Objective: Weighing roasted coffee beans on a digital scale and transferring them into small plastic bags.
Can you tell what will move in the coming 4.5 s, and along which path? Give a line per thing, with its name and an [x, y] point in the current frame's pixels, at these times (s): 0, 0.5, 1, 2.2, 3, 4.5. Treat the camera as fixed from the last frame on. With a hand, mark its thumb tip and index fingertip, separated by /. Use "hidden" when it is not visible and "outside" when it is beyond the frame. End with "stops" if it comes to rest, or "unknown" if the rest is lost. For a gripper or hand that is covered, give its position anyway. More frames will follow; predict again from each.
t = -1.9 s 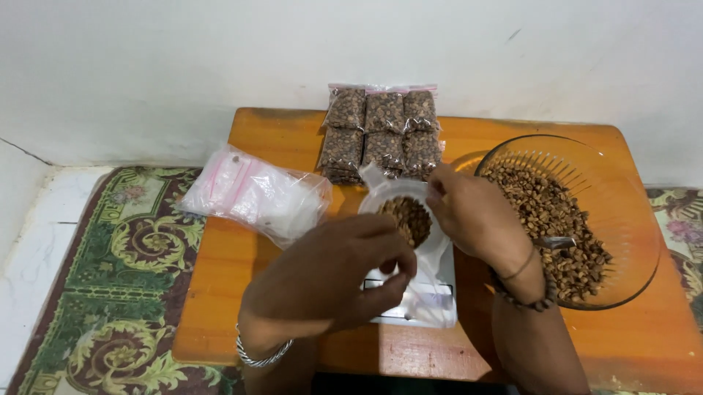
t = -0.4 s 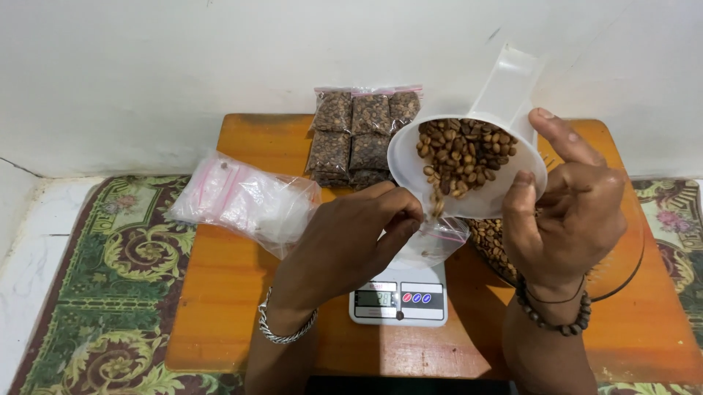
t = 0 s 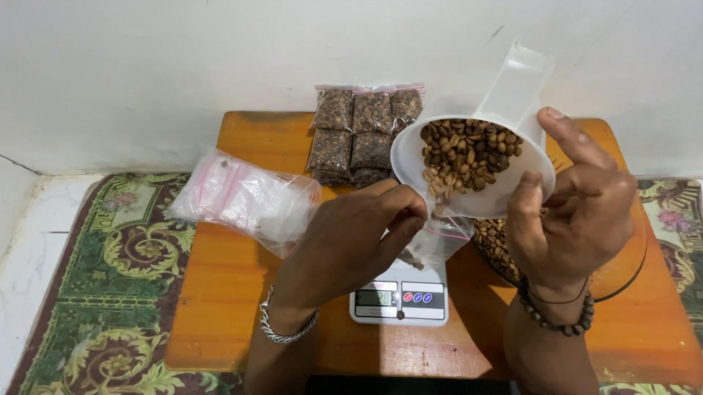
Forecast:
translucent plastic measuring cup: [470, 161] [476, 162] [481, 159] [477, 150] [473, 144] [470, 128]
small clear bag with pink zip: [436, 244] [438, 241] [440, 237] [440, 234] [440, 232] [416, 189]
left hand: [417, 221]/[416, 222] [416, 219]/[416, 218] [418, 217]/[418, 219] [421, 221]/[420, 224] [420, 222]/[419, 224] [394, 202]/[389, 190]
right hand: [532, 159]/[556, 187] [539, 162]/[566, 191] [546, 166]/[570, 199] [536, 174]/[554, 210] [532, 182]/[543, 222] [517, 138]/[540, 99]

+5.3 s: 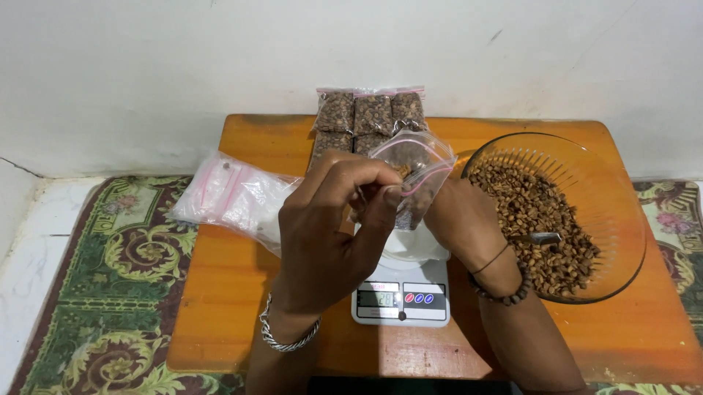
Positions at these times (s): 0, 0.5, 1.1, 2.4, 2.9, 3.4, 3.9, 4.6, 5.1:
translucent plastic measuring cup: [409, 236] [409, 218] stops
small clear bag with pink zip: [415, 179] [422, 184] [438, 191] [479, 213] [476, 217] [470, 224] [469, 225] [383, 191] [382, 157]
left hand: [401, 190]/[393, 181] [408, 196]/[403, 179] [409, 183]/[406, 173] [448, 194]/[456, 192] [432, 191]/[442, 180] [472, 222]/[469, 203] [465, 210]/[465, 202] [318, 167]/[319, 158] [410, 184]/[394, 142]
right hand: [412, 193]/[433, 203] [401, 241]/[397, 212] [438, 245]/[427, 230] [548, 194]/[544, 199] [550, 203]/[552, 198] [476, 220]/[486, 202] [480, 217]/[490, 201] [412, 285]/[418, 200] [466, 201]/[456, 178]

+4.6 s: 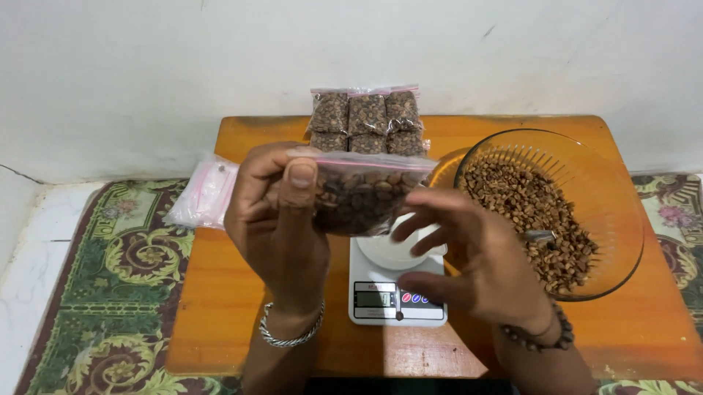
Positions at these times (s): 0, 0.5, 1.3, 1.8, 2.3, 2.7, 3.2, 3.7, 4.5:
translucent plastic measuring cup: [398, 241] [398, 241] [398, 241] [398, 241] [398, 241] [398, 241] [398, 241] [399, 221] [407, 217]
small clear bag with pink zip: [365, 193] [367, 159] [325, 129] [335, 125] [331, 130] [328, 142] stops
metal spoon: [536, 236] [536, 236] [536, 236] [536, 236] [536, 236] [536, 236] [536, 236] [565, 250] [558, 257]
left hand: [302, 170]/[305, 161] [397, 185]/[382, 144] [330, 142]/[294, 108] [350, 143]/[341, 114] [345, 143]/[338, 119] [334, 128]/[324, 101] [376, 184]/[373, 158] [382, 188]/[377, 168] [377, 191]/[374, 175]
right hand: [404, 285]/[407, 200] [453, 201]/[444, 178] [509, 189]/[500, 173] [512, 188]/[502, 173] [536, 188]/[527, 178] [622, 182]/[609, 173] [558, 230]/[578, 219] [593, 243]/[585, 243] [641, 278]/[617, 278]

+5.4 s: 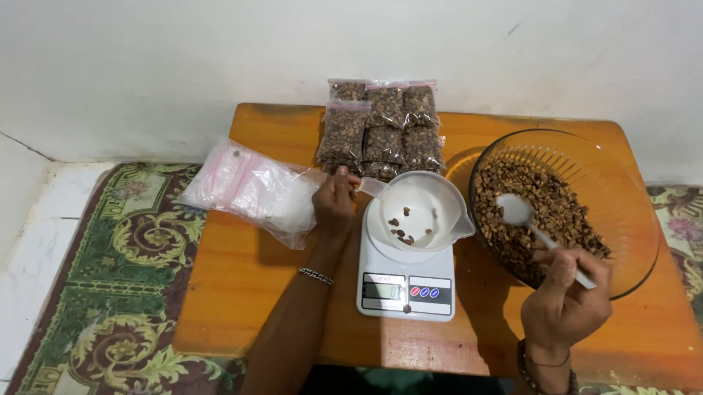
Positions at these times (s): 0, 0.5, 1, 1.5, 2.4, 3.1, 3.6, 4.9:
metal spoon: [545, 239] [551, 245] [472, 254] [543, 233] [517, 247] [494, 241] [523, 235] [481, 249]
right hand: [569, 254]/[563, 253] [603, 278]/[590, 267] [485, 279]/[482, 269] [542, 243]/[537, 244] [548, 282]/[540, 270] [520, 281]/[511, 264] [534, 252]/[530, 247] [509, 283]/[498, 270]

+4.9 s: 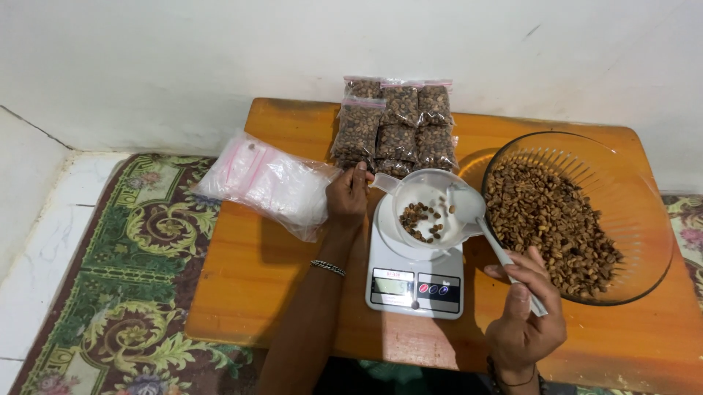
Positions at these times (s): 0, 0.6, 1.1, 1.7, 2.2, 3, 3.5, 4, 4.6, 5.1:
metal spoon: [497, 248] [537, 241] [553, 246] [485, 256] [572, 244] [533, 248] [545, 248] [498, 253] [538, 242] [543, 248]
right hand: [522, 283]/[512, 270] [553, 262]/[544, 255] [594, 281]/[581, 265] [502, 288]/[493, 276] [585, 265]/[571, 260] [548, 268]/[535, 268] [587, 288]/[565, 280] [513, 294]/[501, 283] [537, 266]/[529, 262] [577, 278]/[556, 270]

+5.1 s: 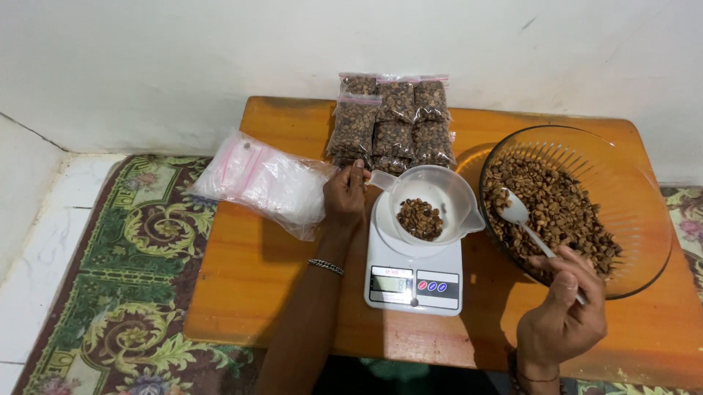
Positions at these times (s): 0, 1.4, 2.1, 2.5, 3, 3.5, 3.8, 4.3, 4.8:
metal spoon: [539, 242] [541, 237] [528, 247] [493, 245] [553, 239] [545, 248] [541, 256] [507, 251] [537, 236]
right hand: [573, 272]/[553, 264] [554, 260]/[543, 256] [566, 291]/[553, 276] [522, 289]/[509, 277] [567, 265]/[554, 259] [585, 280]/[568, 271] [588, 302]/[573, 288] [530, 303]/[510, 290] [541, 258]/[535, 257]

